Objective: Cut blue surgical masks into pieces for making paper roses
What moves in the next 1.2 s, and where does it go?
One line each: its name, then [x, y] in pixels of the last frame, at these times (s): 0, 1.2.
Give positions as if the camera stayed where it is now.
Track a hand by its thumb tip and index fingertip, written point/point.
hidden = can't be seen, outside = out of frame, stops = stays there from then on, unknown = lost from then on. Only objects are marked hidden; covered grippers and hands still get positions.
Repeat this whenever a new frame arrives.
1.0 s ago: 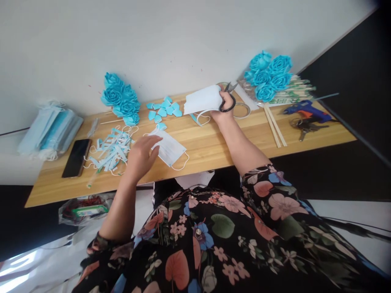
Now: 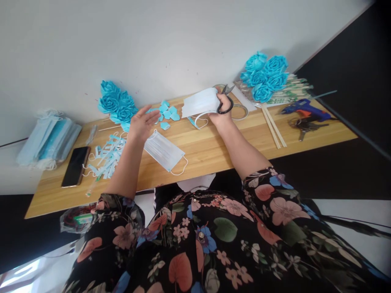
left hand: [151, 113]/[152, 106] [163, 149]/[165, 151]

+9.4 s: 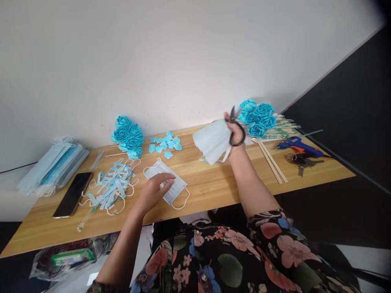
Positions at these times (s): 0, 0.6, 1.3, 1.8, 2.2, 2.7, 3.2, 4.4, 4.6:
pale blue surgical mask: [213, 140] [203, 141] [196, 147] [193, 147] [185, 148] [190, 164] [189, 156] [180, 143] [180, 144]
black-handled scissors: [235, 128] [223, 135] [216, 136] [217, 136] [212, 137] [206, 140] [199, 144] [203, 140] [203, 140]
left hand: [171, 181]/[174, 179] [170, 158]/[174, 156] [177, 145]/[177, 137] [177, 146]/[180, 142] [176, 146]/[175, 145] [184, 154]/[181, 155] [180, 149]/[180, 146] [170, 144]/[174, 146] [182, 151]/[177, 160]
right hand: [224, 122]/[223, 115] [214, 131]/[215, 126] [208, 133]/[205, 126] [209, 131]/[205, 123] [202, 132]/[199, 128] [195, 140]/[194, 128] [189, 146]/[187, 138] [193, 143]/[191, 134] [194, 142]/[192, 133]

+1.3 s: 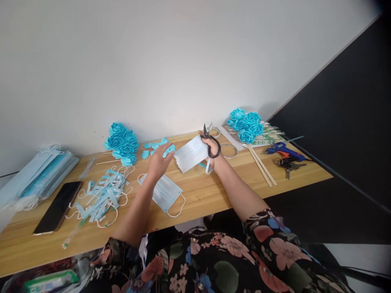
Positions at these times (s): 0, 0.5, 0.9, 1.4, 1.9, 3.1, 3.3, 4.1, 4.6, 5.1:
pale blue surgical mask: [191, 153] [188, 153] [180, 154] [185, 170] [185, 163] [175, 150] [175, 150] [174, 152] [180, 159] [182, 164]
black-handled scissors: [210, 142] [211, 142] [206, 143] [200, 146] [193, 150] [197, 146] stops
left hand: [172, 152]/[172, 144] [172, 152]/[175, 149] [172, 153]/[170, 151] [179, 160]/[176, 161] [176, 156]/[175, 152] [166, 150]/[170, 153] [177, 157]/[172, 167] [168, 151]/[168, 157] [175, 155]/[171, 167] [171, 152]/[165, 164]
right hand: [202, 139]/[199, 133] [203, 137]/[199, 130] [197, 139]/[193, 135] [190, 147]/[189, 135] [184, 152]/[182, 144] [188, 149]/[186, 141] [189, 148]/[187, 139] [188, 148]/[186, 142] [190, 144]/[188, 139] [187, 149]/[186, 142]

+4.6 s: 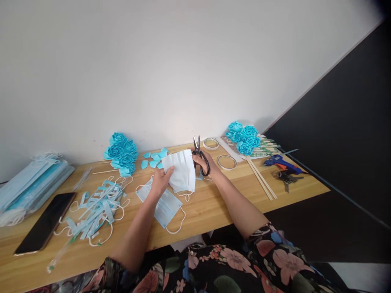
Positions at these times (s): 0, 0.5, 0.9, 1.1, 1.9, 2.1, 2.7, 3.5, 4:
pale blue surgical mask: [180, 170] [182, 175] [180, 172] [180, 171] [179, 173] [180, 175] [181, 173] [165, 164] [163, 166]
black-handled scissors: [200, 158] [198, 159] [201, 156] [202, 155] [198, 157] [197, 159] [201, 156] [210, 157] [213, 177]
left hand: [176, 166]/[171, 178] [172, 163]/[166, 175] [165, 161]/[167, 163] [165, 161]/[168, 164] [165, 161]/[169, 164] [168, 161]/[170, 165] [169, 163]/[169, 165] [152, 157]/[157, 156] [153, 158]/[157, 156]
right hand: [192, 156]/[189, 150] [188, 161]/[186, 153] [192, 156]/[191, 149] [192, 154]/[192, 148] [189, 158]/[189, 150] [187, 160]/[186, 152] [192, 156]/[192, 148] [210, 159]/[208, 153] [193, 159]/[190, 153]

